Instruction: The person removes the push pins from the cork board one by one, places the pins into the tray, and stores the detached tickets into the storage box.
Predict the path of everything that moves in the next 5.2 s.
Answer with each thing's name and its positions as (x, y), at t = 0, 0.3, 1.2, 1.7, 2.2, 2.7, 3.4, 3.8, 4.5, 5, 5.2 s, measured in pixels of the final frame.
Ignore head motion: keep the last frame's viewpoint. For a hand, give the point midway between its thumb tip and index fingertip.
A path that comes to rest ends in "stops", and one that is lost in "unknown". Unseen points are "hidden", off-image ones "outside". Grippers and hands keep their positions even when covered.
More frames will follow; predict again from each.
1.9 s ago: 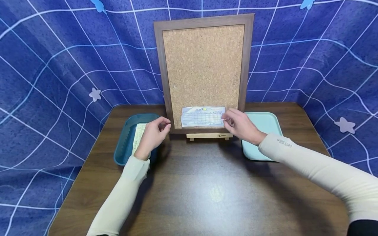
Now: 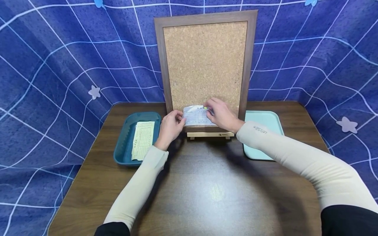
white printed paper ticket: (203, 115) (203, 116) (202, 116) (202, 116) (202, 116) (201, 117) (202, 117) (198, 116) (186, 113) (179, 114) (174, 115)
left hand: (180, 117) (181, 117) (181, 119) (182, 119) (181, 118) (181, 118) (181, 117) (174, 115) (159, 113) (152, 114) (147, 116)
right hand: (202, 110) (201, 109) (202, 109) (202, 110) (202, 111) (202, 111) (202, 112) (205, 112) (218, 112) (224, 113) (229, 113)

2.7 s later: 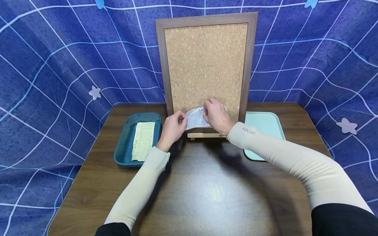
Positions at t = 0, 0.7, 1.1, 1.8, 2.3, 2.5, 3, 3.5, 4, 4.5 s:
white printed paper ticket: (202, 117) (202, 118) (199, 116) (187, 114) (180, 115) (175, 116) (162, 118) (150, 125) (140, 127) (132, 137)
left hand: (181, 119) (181, 118) (175, 116) (160, 114) (152, 115) (147, 116) (134, 120) (121, 127) (111, 129) (107, 132)
right hand: (202, 112) (203, 112) (206, 113) (219, 113) (225, 114) (229, 114) (238, 117) (247, 122) (249, 125) (249, 127)

